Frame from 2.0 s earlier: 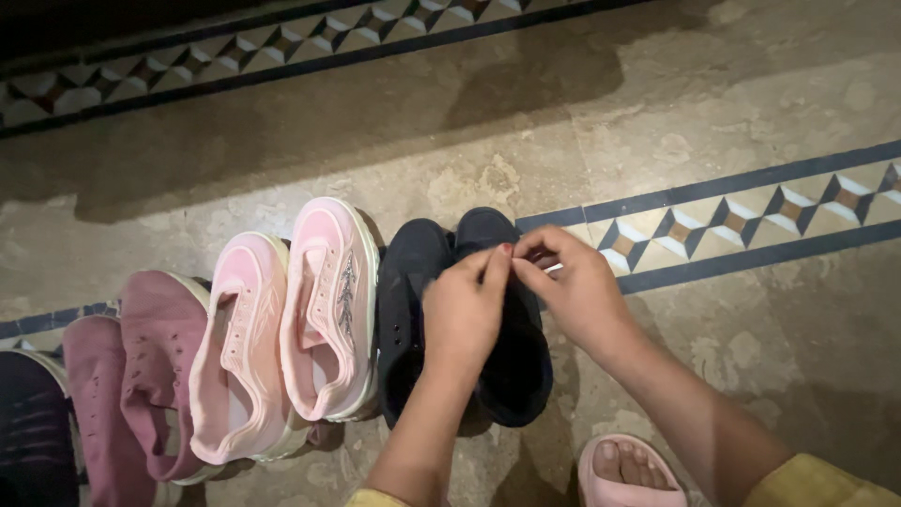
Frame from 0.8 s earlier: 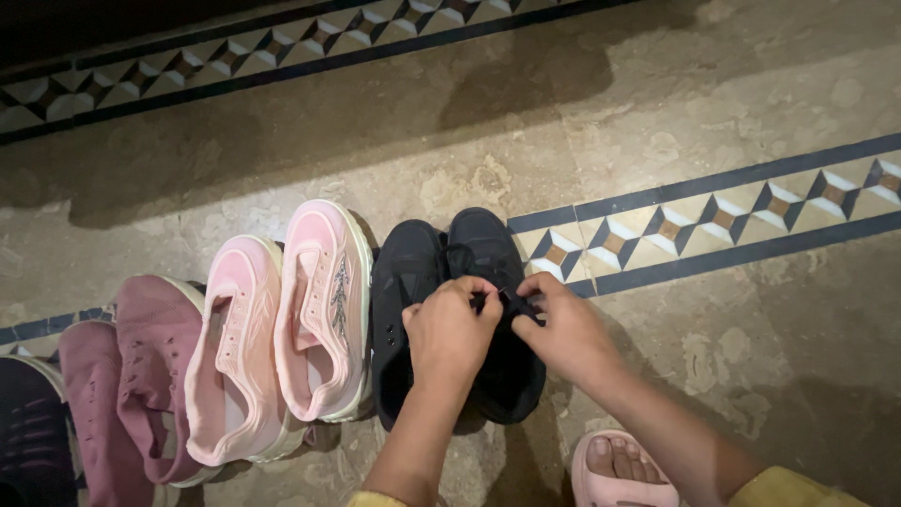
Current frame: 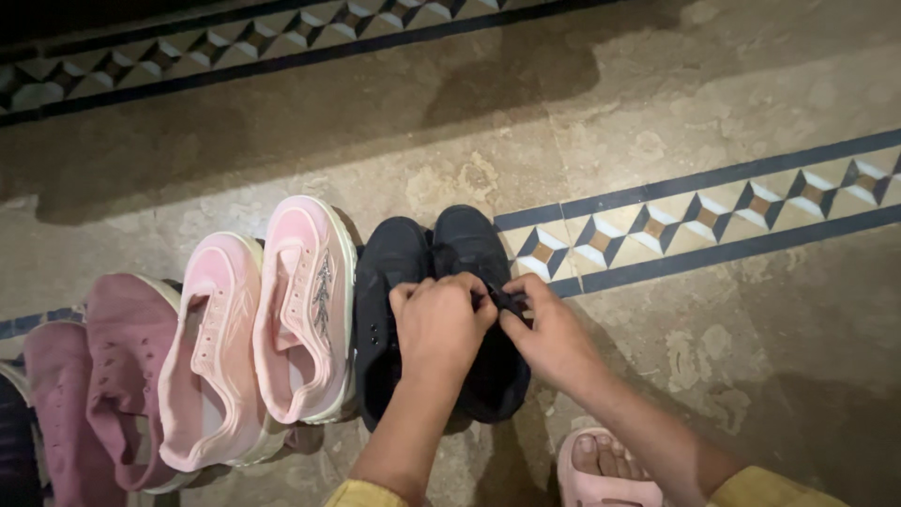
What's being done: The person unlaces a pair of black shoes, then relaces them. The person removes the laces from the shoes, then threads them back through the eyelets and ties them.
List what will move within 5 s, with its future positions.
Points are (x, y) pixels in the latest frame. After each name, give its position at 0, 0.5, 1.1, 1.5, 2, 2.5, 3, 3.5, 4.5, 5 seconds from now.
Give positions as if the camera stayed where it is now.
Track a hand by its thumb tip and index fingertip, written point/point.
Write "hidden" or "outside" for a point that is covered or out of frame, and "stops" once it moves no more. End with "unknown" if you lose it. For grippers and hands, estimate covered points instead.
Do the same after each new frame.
black sneaker: (481, 314) (483, 315) (483, 313) (481, 316) (483, 315) (485, 307) (484, 306) (481, 307) (489, 303) (494, 300)
black shoelace: (496, 296) (494, 292) (493, 278) (498, 262) (526, 267) (554, 251) (493, 277) (515, 242) (492, 264) (483, 285)
left hand: (487, 306)/(480, 299) (487, 303)/(480, 293) (496, 300)/(484, 274) (491, 286)/(483, 281) (505, 288)/(474, 239) (486, 320)/(441, 249) (483, 307)/(467, 280) (483, 306)/(465, 272) (489, 321)/(460, 289) (484, 310)/(464, 289)
right hand: (507, 316)/(513, 291) (506, 317)/(507, 297) (505, 273)/(505, 274) (517, 225)/(505, 218) (527, 244)/(503, 240) (595, 162)/(567, 141) (519, 296)/(509, 266) (537, 205)/(533, 226) (506, 268)/(500, 258) (492, 299)/(492, 287)

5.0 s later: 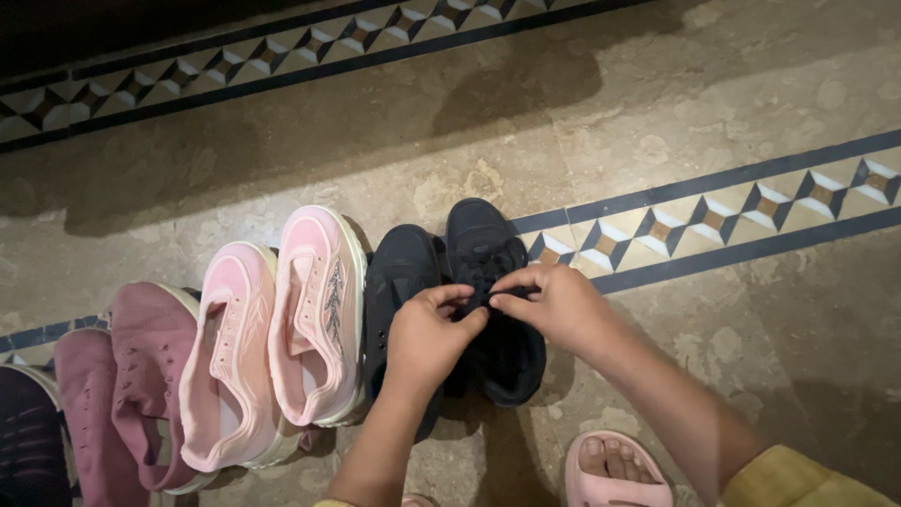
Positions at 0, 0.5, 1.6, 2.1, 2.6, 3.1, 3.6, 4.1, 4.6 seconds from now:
black shoelace: (486, 287) (479, 292) (479, 289) (476, 288) (463, 278) (475, 282) (459, 262) (480, 271) (500, 287)
left hand: (486, 312)/(467, 292) (479, 309)/(470, 294) (472, 304)/(470, 292) (468, 296)/(471, 291) (411, 274)/(413, 276) (470, 292)/(450, 306) (413, 207)/(408, 242) (445, 249)/(454, 214) (496, 301)/(494, 287)
right hand: (494, 302)/(495, 290) (491, 304)/(494, 288) (488, 297)/(495, 289) (485, 301)/(490, 292) (497, 308)/(520, 256) (495, 310)/(519, 242) (491, 312)/(512, 249) (499, 315)/(512, 282) (511, 301)/(513, 286)

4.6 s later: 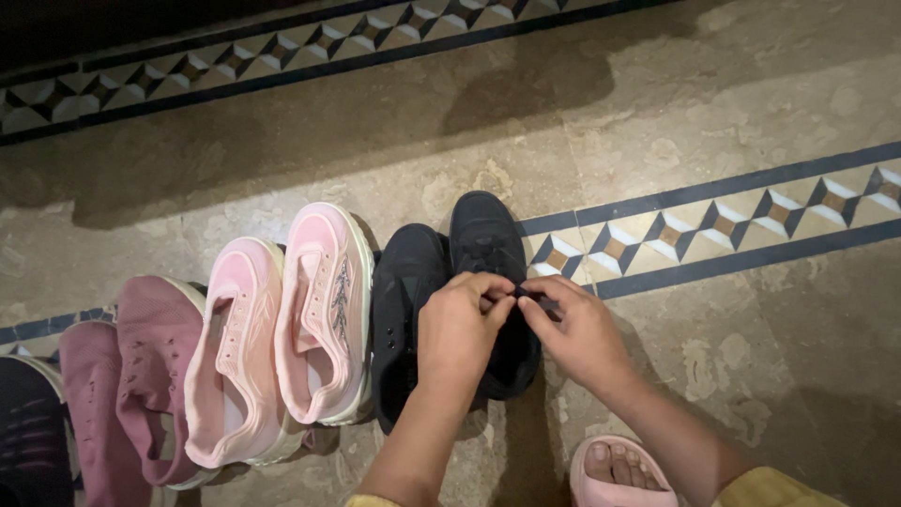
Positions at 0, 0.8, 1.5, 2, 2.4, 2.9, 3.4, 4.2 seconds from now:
black shoelace: (512, 289) (511, 288) (517, 290) (516, 288) (523, 287) (523, 292) (536, 286) (504, 291)
left hand: (508, 302)/(506, 289) (509, 295)/(488, 303) (512, 294)/(490, 305) (514, 296)/(488, 303) (509, 300)/(473, 296) (513, 302)/(488, 300) (491, 329)/(470, 261) (459, 282)/(447, 306)
right hand: (523, 303)/(524, 288) (524, 305)/(520, 291) (526, 305)/(520, 288) (531, 299)/(527, 293) (536, 298)/(521, 296) (536, 296)/(521, 295) (578, 209)/(576, 218) (546, 276)/(546, 278)

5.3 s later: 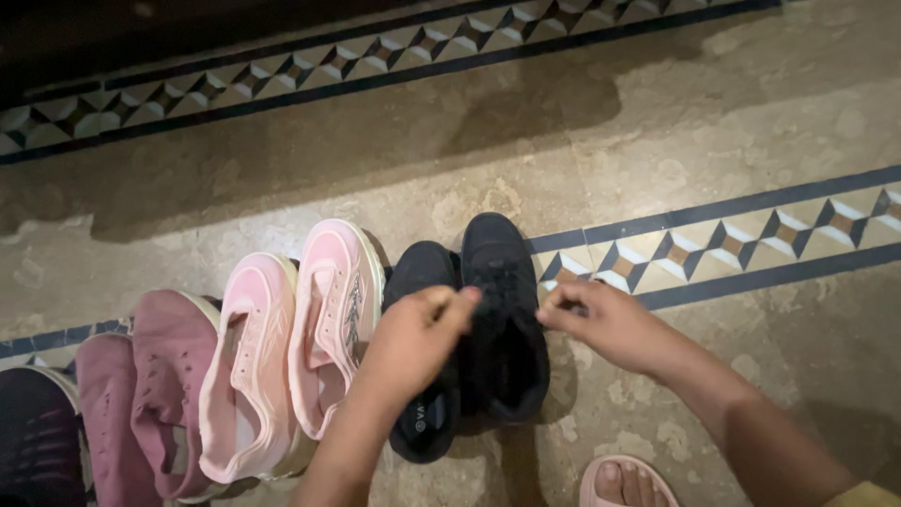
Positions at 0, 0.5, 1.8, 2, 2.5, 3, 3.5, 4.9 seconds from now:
black shoelace: (503, 304) (507, 284) (505, 290) (498, 302) (492, 313) (505, 303) (501, 305) (523, 292)
left hand: (473, 294)/(450, 329) (521, 242)/(511, 235) (508, 314)/(504, 284) (491, 306)/(485, 297) (386, 286)/(400, 304) (493, 318)/(497, 297) (483, 310)/(467, 315) (518, 299)/(508, 300)
right hand: (545, 318)/(551, 326) (510, 320)/(502, 324) (512, 286)/(510, 296) (508, 304)/(509, 307) (545, 313)/(542, 303) (536, 306)/(528, 307) (549, 319)/(540, 324) (537, 304)/(517, 286)

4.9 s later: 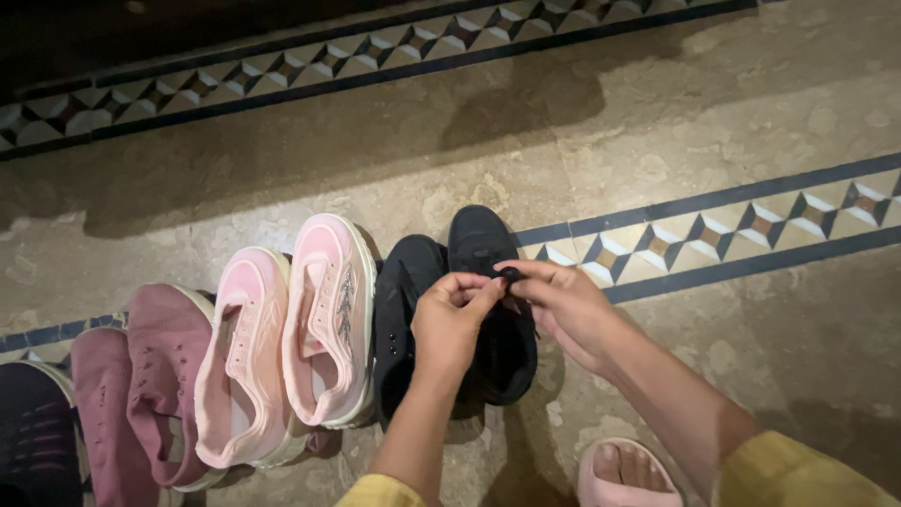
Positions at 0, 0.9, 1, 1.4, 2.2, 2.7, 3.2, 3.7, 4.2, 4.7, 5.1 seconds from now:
black sneaker: (493, 306) (493, 306) (493, 306) (493, 306) (493, 306) (493, 306) (494, 304) (571, 290) (585, 290) stops
black shoelace: (505, 277) (492, 279) (493, 279) (495, 282) (491, 285) (501, 298) (571, 269) stops
left hand: (501, 283)/(492, 285) (486, 286)/(481, 280) (486, 288)/(481, 280) (484, 280)/(483, 262) (434, 273)/(444, 277) (436, 290)/(436, 293) (460, 296)/(449, 280) (557, 291)/(541, 273) (414, 314)/(411, 293) (410, 287)/(414, 279) (435, 299)/(439, 289)
right hand: (519, 288)/(500, 271) (517, 299)/(503, 294) (515, 298)/(512, 295) (510, 288)/(503, 277) (550, 276)/(542, 285) (561, 252)/(562, 261) (522, 259)/(539, 228) (559, 279)/(573, 231) (461, 322)/(471, 314) (447, 273)/(445, 265) (458, 273)/(453, 272)

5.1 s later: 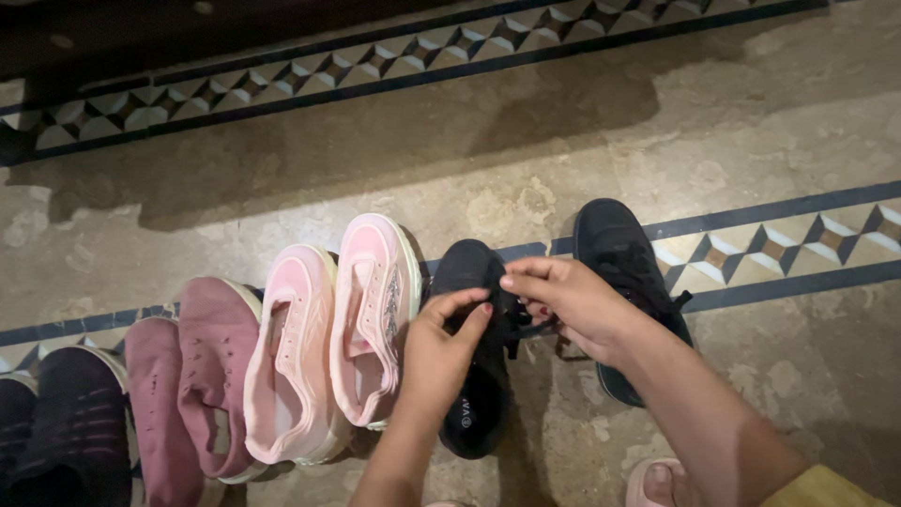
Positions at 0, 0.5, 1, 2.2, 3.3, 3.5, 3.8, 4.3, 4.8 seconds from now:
black shoelace: (512, 313) (513, 309) (513, 312) (538, 357) (527, 365) (523, 371) (522, 377) (528, 371) (531, 370)
left hand: (482, 305)/(485, 294) (496, 293)/(491, 281) (486, 276)/(485, 270) (478, 312)/(474, 300) (481, 312)/(473, 302) (483, 313)/(475, 297) (480, 312)/(476, 297) (461, 303)/(471, 290) (449, 307)/(446, 302)
right hand: (506, 280)/(499, 278) (511, 285)/(507, 287) (500, 279)/(488, 276) (503, 304)/(506, 298) (495, 298)/(501, 297) (498, 297)/(506, 294) (492, 297)/(494, 296) (477, 313)/(493, 288) (480, 329)/(466, 294)

